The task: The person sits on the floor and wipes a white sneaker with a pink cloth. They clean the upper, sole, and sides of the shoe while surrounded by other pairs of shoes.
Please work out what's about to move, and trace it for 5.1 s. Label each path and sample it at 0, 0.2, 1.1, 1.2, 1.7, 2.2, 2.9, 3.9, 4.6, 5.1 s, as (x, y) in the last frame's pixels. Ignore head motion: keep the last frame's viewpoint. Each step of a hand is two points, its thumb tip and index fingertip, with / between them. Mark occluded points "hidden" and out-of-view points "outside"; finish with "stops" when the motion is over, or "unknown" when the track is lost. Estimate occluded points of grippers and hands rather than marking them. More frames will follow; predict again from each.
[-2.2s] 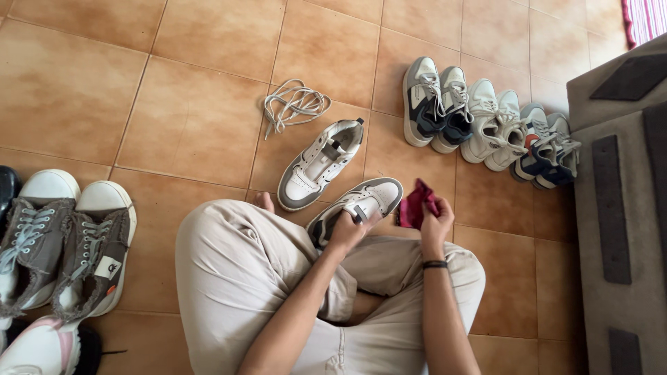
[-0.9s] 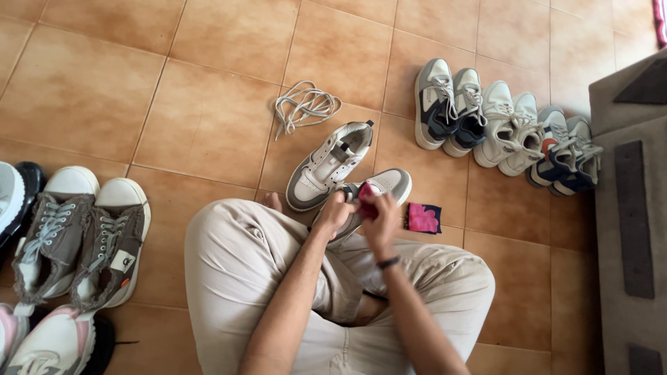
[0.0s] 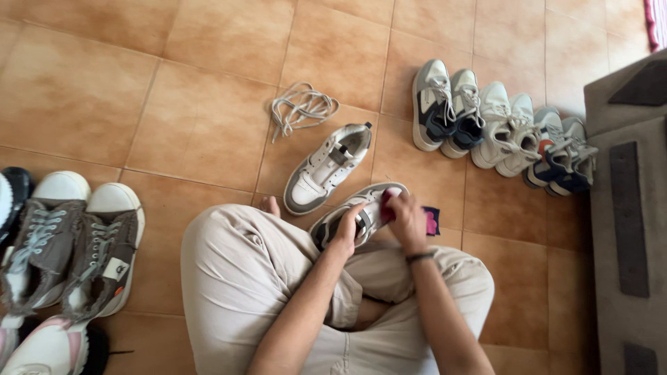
white and grey unlaced sneaker: (360, 214) (361, 212) (359, 216) (362, 216) (362, 223) (366, 223) (364, 224) (371, 225) (365, 225) (369, 220)
dark pink cloth: (389, 203) (399, 190) (397, 185) (367, 200) (400, 193) (410, 194) (385, 198) (365, 219) (394, 206) (361, 215)
left hand: (360, 205)/(369, 207) (364, 212)/(366, 216) (367, 227)/(369, 239) (367, 228)/(369, 239) (371, 228)/(374, 238) (373, 236)/(371, 229) (375, 235)/(377, 233) (381, 239)/(381, 236) (376, 237)/(375, 233) (370, 238)/(373, 236)
right hand: (394, 211)/(390, 204) (395, 195)/(393, 183) (395, 195)/(391, 182) (378, 208)/(370, 195) (398, 204)/(396, 189) (414, 206)/(411, 191) (389, 210)/(382, 194) (368, 224)/(363, 213) (393, 215)/(391, 204) (367, 229)/(361, 215)

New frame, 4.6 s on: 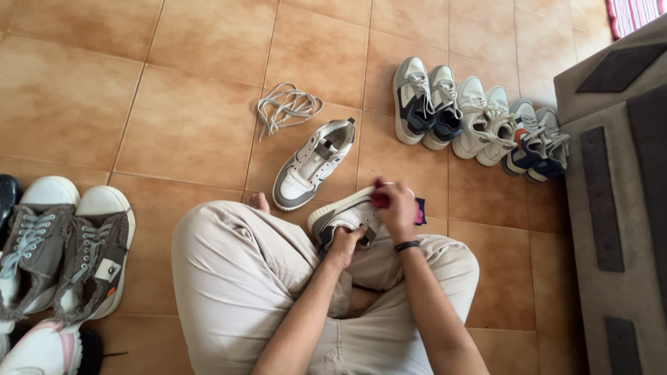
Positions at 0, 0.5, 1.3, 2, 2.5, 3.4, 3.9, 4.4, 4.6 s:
white and grey unlaced sneaker: (354, 217) (358, 212) (356, 215) (352, 217) (359, 212) (350, 208) (354, 207) (348, 208) (345, 205)
dark pink cloth: (380, 195) (349, 206) (401, 190) (373, 186) (299, 223) (357, 197) (410, 195) (404, 192) (397, 190)
left hand: (365, 228)/(365, 224) (360, 229)/(363, 227) (360, 230)/(358, 222) (361, 230)/(361, 223) (357, 223)/(357, 220) (347, 213)/(347, 210) (347, 210)/(345, 209) (342, 200)/(343, 205) (357, 213)/(346, 200)
right hand: (380, 204)/(377, 193) (356, 219)/(349, 206) (399, 198)/(400, 186) (371, 190)/(367, 184) (311, 224)/(301, 216) (356, 208)/(358, 192) (414, 207)/(414, 191) (408, 205)/(406, 185) (400, 204)/(400, 184)

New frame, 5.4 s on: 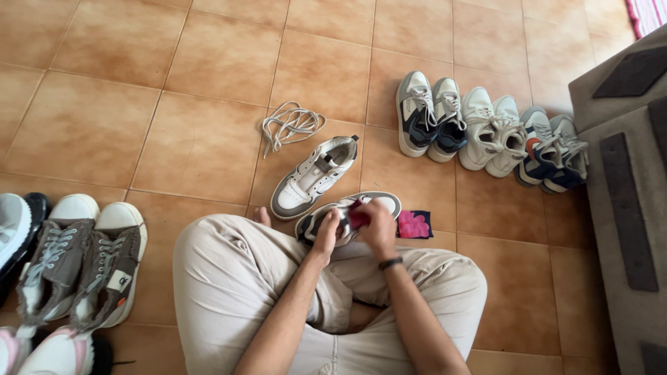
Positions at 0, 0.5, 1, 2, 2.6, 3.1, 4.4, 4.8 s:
dark pink cloth: (357, 216) (364, 221) (373, 234) (398, 199) (405, 203) (376, 224) (387, 229) (354, 223)
left hand: (333, 212)/(345, 212) (340, 214)/(348, 214) (331, 206)/(349, 211) (347, 226)/(352, 232) (331, 212)/(345, 213) (330, 207)/(343, 206) (340, 212)/(350, 216) (344, 231)/(350, 238)
right hand: (365, 225)/(358, 212) (370, 230)/(364, 217) (379, 239)/(369, 228) (395, 208)/(395, 195) (406, 213)/(409, 198) (376, 232)/(380, 222) (387, 219)/(393, 220) (360, 235)/(354, 216)

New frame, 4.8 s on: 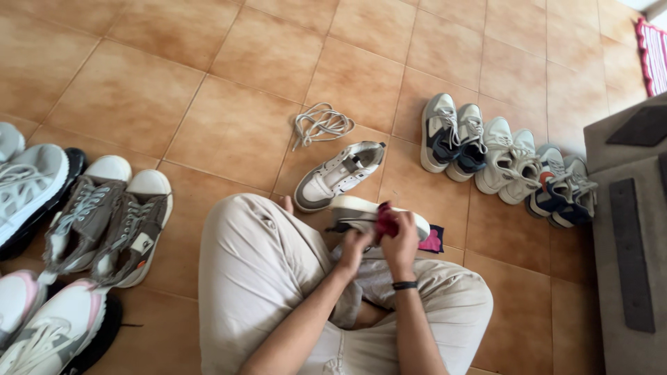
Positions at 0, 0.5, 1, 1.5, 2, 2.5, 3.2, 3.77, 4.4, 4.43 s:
white and grey unlaced sneaker: (373, 222) (374, 220) (375, 226) (377, 227) (378, 223) (388, 224) (377, 222) (361, 216) (360, 223) (362, 224)
dark pink cloth: (387, 221) (408, 228) (411, 218) (419, 214) (388, 215) (428, 216) (408, 216) (375, 218) (384, 215) (391, 215)
left hand: (368, 230)/(372, 238) (349, 231)/(337, 216) (345, 237)/(339, 197) (350, 243)/(339, 200) (351, 242)/(341, 202) (368, 237)/(363, 195) (366, 233)/(364, 193) (365, 231)/(351, 191) (365, 232)/(355, 197) (365, 232)/(354, 197)
right hand: (390, 234)/(387, 214) (409, 238)/(408, 220) (413, 229)/(417, 212) (415, 221)/(418, 209) (386, 219)/(388, 207) (426, 223)/(431, 208) (407, 224)/(410, 210) (378, 227)/(380, 207) (387, 228)/(390, 210) (388, 227)/(391, 209)

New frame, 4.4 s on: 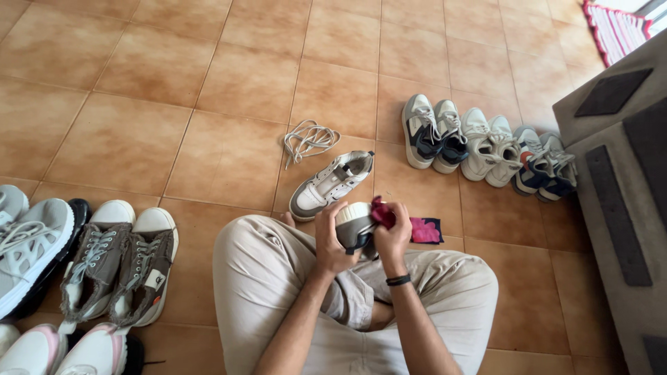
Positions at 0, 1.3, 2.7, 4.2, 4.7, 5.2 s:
white and grey unlaced sneaker: (356, 226) (367, 231) (404, 219) (383, 222) (354, 222) (344, 237)
dark pink cloth: (382, 214) (385, 213) (401, 237) (424, 213) (361, 254) (370, 240)
left hand: (361, 234)/(344, 202) (376, 237)/(366, 206) (405, 235)/(399, 188) (384, 222)/(386, 239) (349, 211)/(353, 228) (329, 215)/(336, 215)
right hand: (382, 226)/(381, 209) (389, 221)/(387, 209) (405, 244)/(403, 230) (429, 225)/(426, 207) (374, 262)/(361, 242) (368, 242)/(363, 227)

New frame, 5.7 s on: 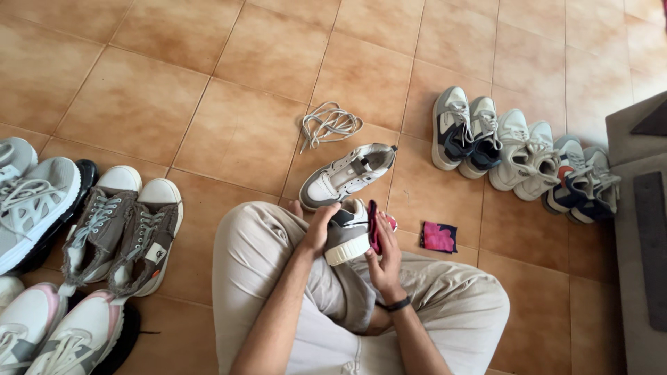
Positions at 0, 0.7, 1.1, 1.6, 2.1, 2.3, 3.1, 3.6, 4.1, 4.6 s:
white and grey unlaced sneaker: (350, 231) (358, 230) (360, 233) (373, 239) (404, 235) (415, 201) (423, 196) stops
dark pink cloth: (375, 227) (376, 211) (396, 205) (411, 221) (443, 220) (475, 222) (461, 220) (457, 224) (458, 212) (386, 219)
white and grey unlaced sneaker: (348, 175) (348, 175) (348, 175) (348, 175) (348, 175) (348, 175) (348, 175) (340, 187) (333, 177) (333, 177)
left hand: (332, 202)/(343, 205) (332, 210)/(336, 211) (337, 212)/(342, 214) (354, 214)/(354, 231) (390, 231)/(378, 236) (409, 236)/(399, 238) (413, 200)/(412, 185) (372, 194)/(370, 180) (398, 206)/(396, 199) (377, 220)/(372, 212)
right hand: (364, 243)/(374, 212) (381, 241)/(368, 220) (398, 219)/(388, 208) (414, 231)/(419, 207) (454, 230)/(460, 207) (481, 232)/(491, 214) (462, 227)/(477, 215) (462, 226)/(467, 218) (461, 215)/(466, 204) (411, 223)/(413, 209)

